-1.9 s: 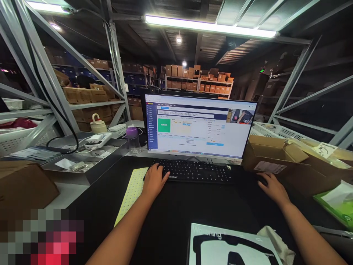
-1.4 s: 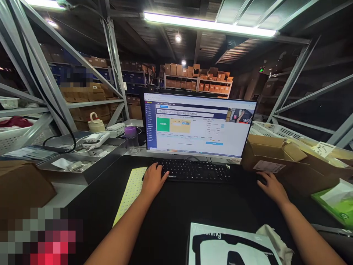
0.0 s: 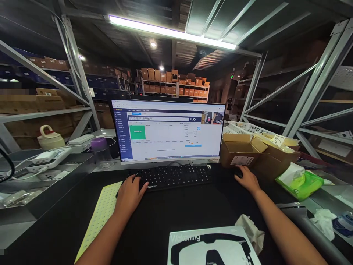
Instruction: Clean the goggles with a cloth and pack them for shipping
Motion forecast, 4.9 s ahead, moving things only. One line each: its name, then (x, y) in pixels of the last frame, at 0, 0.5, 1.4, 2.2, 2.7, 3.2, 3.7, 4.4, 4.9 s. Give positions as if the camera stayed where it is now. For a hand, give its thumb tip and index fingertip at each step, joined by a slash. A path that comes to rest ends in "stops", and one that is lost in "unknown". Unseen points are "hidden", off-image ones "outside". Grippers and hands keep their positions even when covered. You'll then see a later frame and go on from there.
left hand: (146, 182)/(140, 179) (147, 181)/(140, 178) (148, 183)/(140, 178) (149, 183)/(141, 178) (148, 184)/(141, 179) (149, 184)/(141, 179) (149, 184)/(142, 180) (215, 171)/(218, 162) (261, 165)/(256, 157)

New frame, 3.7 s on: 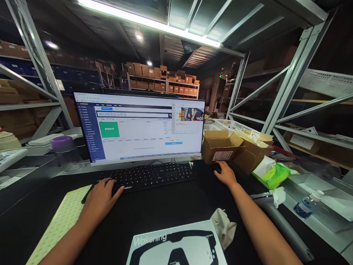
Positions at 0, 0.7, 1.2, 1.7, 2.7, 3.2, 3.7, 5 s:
small open cardboard box with shipping label: (220, 147) (220, 147) (222, 144) (225, 144) hidden outside outside outside
left hand: (123, 186)/(116, 182) (191, 168)/(195, 159) (237, 160)/(234, 153) (235, 154)/(232, 150) unknown

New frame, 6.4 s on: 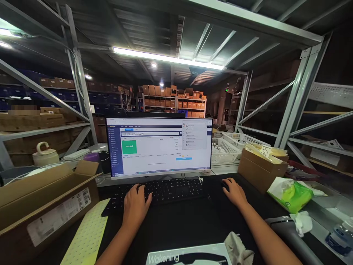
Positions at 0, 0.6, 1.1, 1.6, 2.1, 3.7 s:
left hand: (148, 192)/(143, 186) (149, 181)/(146, 174) unknown
right hand: (225, 187)/(222, 180) (225, 187)/(222, 181) (226, 188)/(225, 179) (226, 188)/(227, 180) (186, 191)/(182, 187) (161, 201)/(159, 189)

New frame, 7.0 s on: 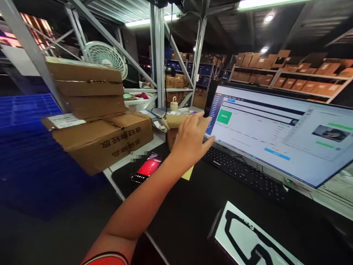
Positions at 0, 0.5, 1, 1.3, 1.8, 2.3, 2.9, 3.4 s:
smartphone with red screen: (147, 169) (147, 169) (147, 191) (146, 190) (140, 188) (143, 189) (144, 188) (144, 187)
left hand: (212, 136)/(212, 119) (149, 187)/(127, 167) (162, 208)/(138, 185) (165, 213)/(139, 187) (164, 213)/(133, 194) (164, 218)/(137, 194) stops

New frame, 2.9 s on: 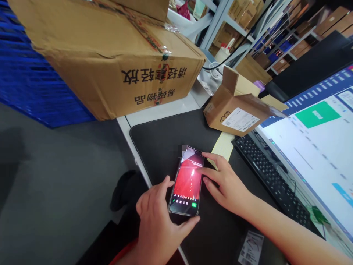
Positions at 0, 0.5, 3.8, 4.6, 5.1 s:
black computer mouse: hidden hidden outside (330, 262) outside
smartphone with red screen: (187, 181) (187, 180) hidden (182, 115) hidden
left hand: (189, 209)/(169, 178) (190, 210)/(169, 178) (265, 170)/(266, 155) (255, 165)/(254, 154) (253, 163)/(252, 150)
right hand: (207, 178)/(196, 171) (211, 179)/(196, 173) outside/(340, 260) (327, 260)/(328, 251) (335, 264)/(339, 258)

